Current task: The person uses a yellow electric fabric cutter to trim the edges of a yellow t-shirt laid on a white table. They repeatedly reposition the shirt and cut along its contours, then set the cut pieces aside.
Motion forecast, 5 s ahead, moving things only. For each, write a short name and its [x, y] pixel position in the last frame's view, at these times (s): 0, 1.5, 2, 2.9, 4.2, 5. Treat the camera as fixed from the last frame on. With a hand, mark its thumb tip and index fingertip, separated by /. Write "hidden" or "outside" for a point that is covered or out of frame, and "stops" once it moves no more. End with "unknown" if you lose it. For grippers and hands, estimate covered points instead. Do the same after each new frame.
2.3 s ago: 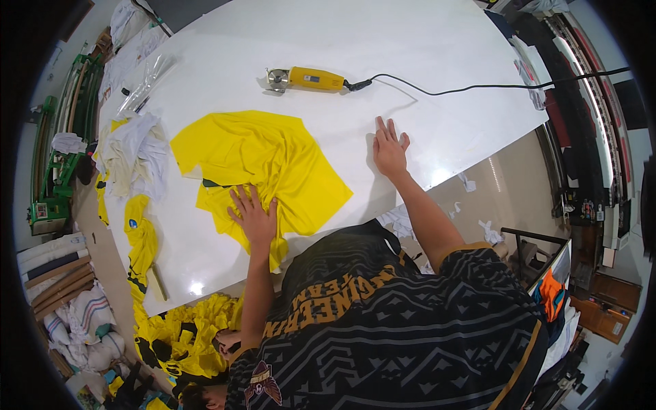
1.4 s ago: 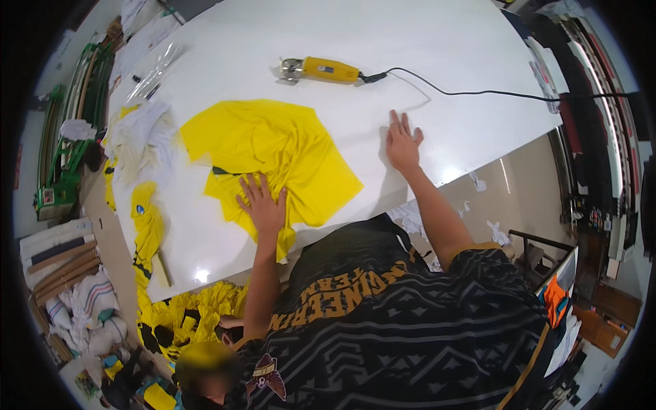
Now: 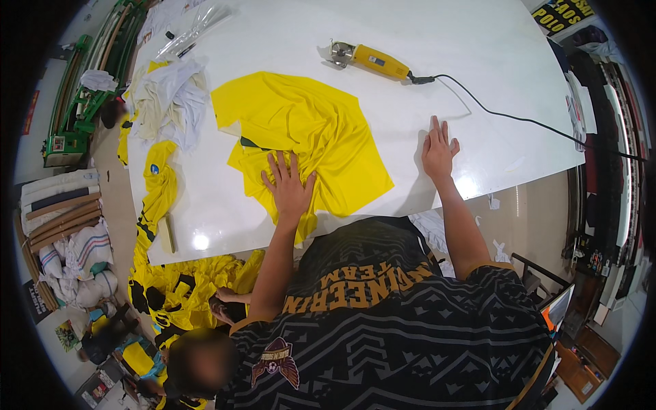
yellow t-shirt piece: [302, 143] [302, 143] [302, 142] [274, 162] [175, 168] [168, 200]
left hand: [313, 173]/[290, 153] [317, 169]/[297, 148] [321, 181]/[319, 171] [265, 159]/[263, 143] [186, 183]/[190, 157] [171, 197]/[159, 199]
right hand: [428, 138]/[432, 121] [434, 135]/[437, 118] [396, 151]/[406, 122] [350, 144]/[353, 158] stops

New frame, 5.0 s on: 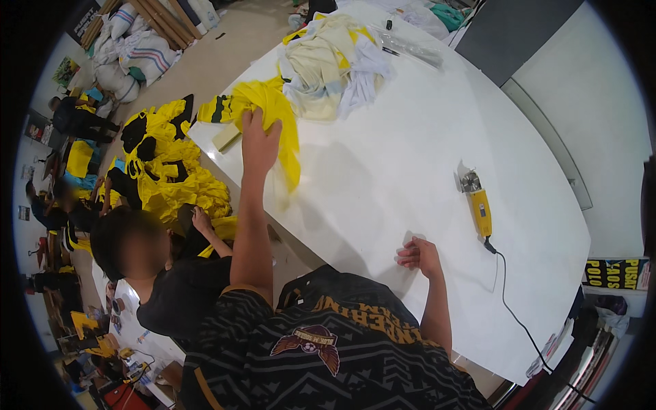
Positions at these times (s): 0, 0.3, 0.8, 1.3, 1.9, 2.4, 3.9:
yellow electric fabric cutter: [479, 208] [479, 208] [467, 198] [479, 255] [489, 289] stops
yellow t-shirt piece: [275, 121] [261, 117] stops
yellow and white printed fabric sheet: [316, 70] [316, 70] [301, 71] [359, 140] [348, 125] [344, 151] [424, 236]
left hand: [283, 123]/[270, 110] [317, 151]/[309, 131] [325, 139]/[321, 126] [362, 231]/[363, 230] [365, 193]/[367, 194] [388, 230]/[391, 228] [320, 252]/[319, 233]
right hand: [415, 236]/[406, 246] [443, 232]/[446, 227] [469, 225]/[481, 219] [470, 276]/[486, 271] [462, 327]/[474, 332] [455, 314]/[447, 326] [609, 302]/[611, 295]

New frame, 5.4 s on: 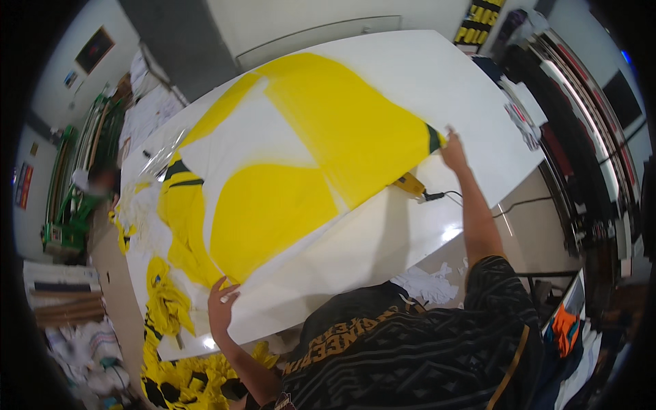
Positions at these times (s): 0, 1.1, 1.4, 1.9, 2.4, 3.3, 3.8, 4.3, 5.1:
yellow electric fabric cutter: [411, 184] [427, 243] [413, 224] [411, 221] [400, 274] [388, 272] [387, 271] [376, 261] [326, 213]
yellow and white printed fabric sheet: [287, 164] [282, 196] [263, 197] [272, 205] [264, 213] [263, 223] [261, 224] [258, 226] [248, 235]
left hand: [238, 297]/[236, 285] [269, 304]/[230, 283] [281, 290]/[237, 271] [298, 295]/[252, 279] [299, 297]/[255, 278] [301, 296]/[256, 277] [301, 296]/[256, 277] [303, 297]/[258, 277] [308, 301]/[262, 282]
right hand: [440, 142]/[445, 125] [426, 268]/[423, 254] [414, 251]/[420, 239] [411, 244]/[421, 229] [411, 295]/[412, 264] [400, 290]/[397, 257] [400, 290]/[396, 256] [389, 280]/[385, 245] [347, 231]/[334, 196]

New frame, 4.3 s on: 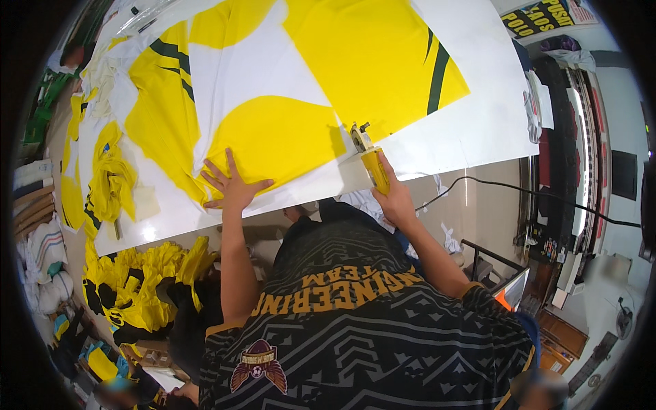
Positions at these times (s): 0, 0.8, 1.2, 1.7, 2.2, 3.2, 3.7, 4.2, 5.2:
yellow electric fabric cutter: [372, 164] [338, 96] [317, 63] [293, 28] [369, 115] [332, 122] [330, 108] [329, 83] [260, 36]
yellow and white printed fabric sheet: [246, 92] [226, 95] [225, 93] [224, 84] [212, 98] [220, 109] [206, 111] [210, 115] [220, 110]
left hand: [272, 184]/[227, 150] [276, 189]/[231, 157] [279, 197]/[233, 163] [296, 183]/[260, 140] [234, 182]/[227, 179] [268, 162]/[243, 124] [273, 161]/[247, 124] [274, 166]/[247, 129] [267, 171]/[241, 132]
right hand: [373, 191]/[382, 152] [347, 123]/[347, 82] [325, 88]/[324, 49] [301, 51]/[301, 17] [382, 139]/[383, 103] [334, 152]/[343, 115] [328, 135]/[341, 98] [337, 107]/[337, 71] [284, 54]/[270, 25]

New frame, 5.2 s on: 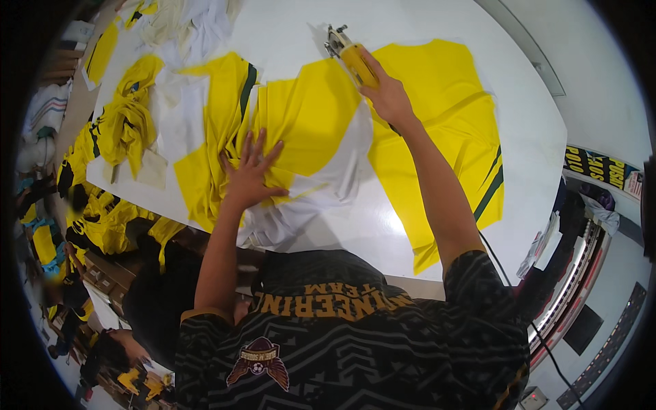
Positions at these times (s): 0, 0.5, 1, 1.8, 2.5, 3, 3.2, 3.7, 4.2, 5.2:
yellow electric fabric cutter: [355, 60] [450, 177] [418, 254] [383, 277] [397, 255] [399, 252] [398, 251] [398, 250] [417, 217] [469, 104]
yellow and white printed fabric sheet: [272, 138] [182, 148] stops
yellow shirt panel with green stripes: [441, 133] [436, 132] [349, 130] [352, 138] [353, 139] [352, 139] [351, 141] [349, 140] [348, 138] [342, 132]
left hand: [284, 195]/[279, 143] [385, 170]/[384, 138] [292, 135]/[310, 96] [337, 233]/[367, 194] [337, 234]/[367, 196] [329, 237]/[365, 201] [327, 239]/[364, 203] unknown
right hand: [366, 96]/[372, 55] [437, 194]/[455, 178] [399, 270]/[425, 261] [367, 295]/[395, 279] [381, 275]/[410, 258] [383, 269]/[412, 252] [381, 268]/[413, 252] [382, 267]/[412, 251] [402, 236]/[433, 217] [456, 117]/[481, 104]

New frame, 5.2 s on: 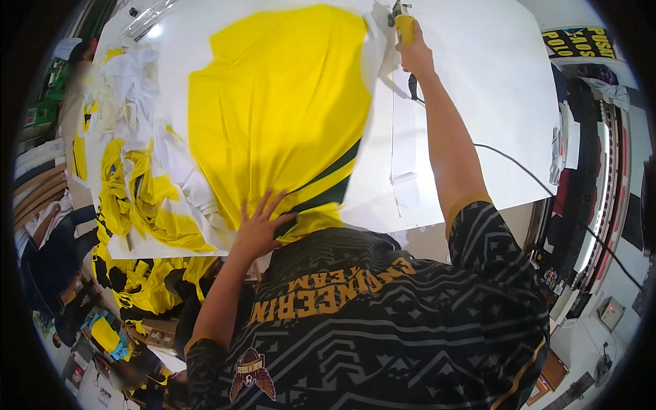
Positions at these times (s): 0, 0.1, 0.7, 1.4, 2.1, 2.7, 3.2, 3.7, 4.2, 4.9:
yellow electric fabric cutter: [404, 28] [404, 30] [381, 193] [367, 174] [354, 155] [361, 115] [388, 73] [370, 196] [365, 193] [363, 180]
yellow shirt panel with green stripes: [282, 118] [277, 120] [271, 126] [269, 127] [271, 124] [270, 116] [271, 118] [247, 122] [252, 129] [256, 131]
left hand: [290, 241]/[307, 208] [275, 248]/[284, 218] [281, 157]/[260, 116] [298, 186]/[289, 136] [306, 187]/[296, 137] [309, 192]/[300, 142] [305, 195]/[298, 142] [275, 176]/[270, 136] [294, 206]/[291, 170] [297, 210]/[294, 172]
right hand: [398, 47]/[417, 22] [397, 50]/[417, 25] [380, 217]/[396, 183] [369, 203]/[380, 164] [347, 182]/[370, 146] [346, 140]/[380, 112] [368, 88]/[407, 70] [366, 220]/[385, 187] [364, 219]/[379, 186] [363, 208]/[378, 170]

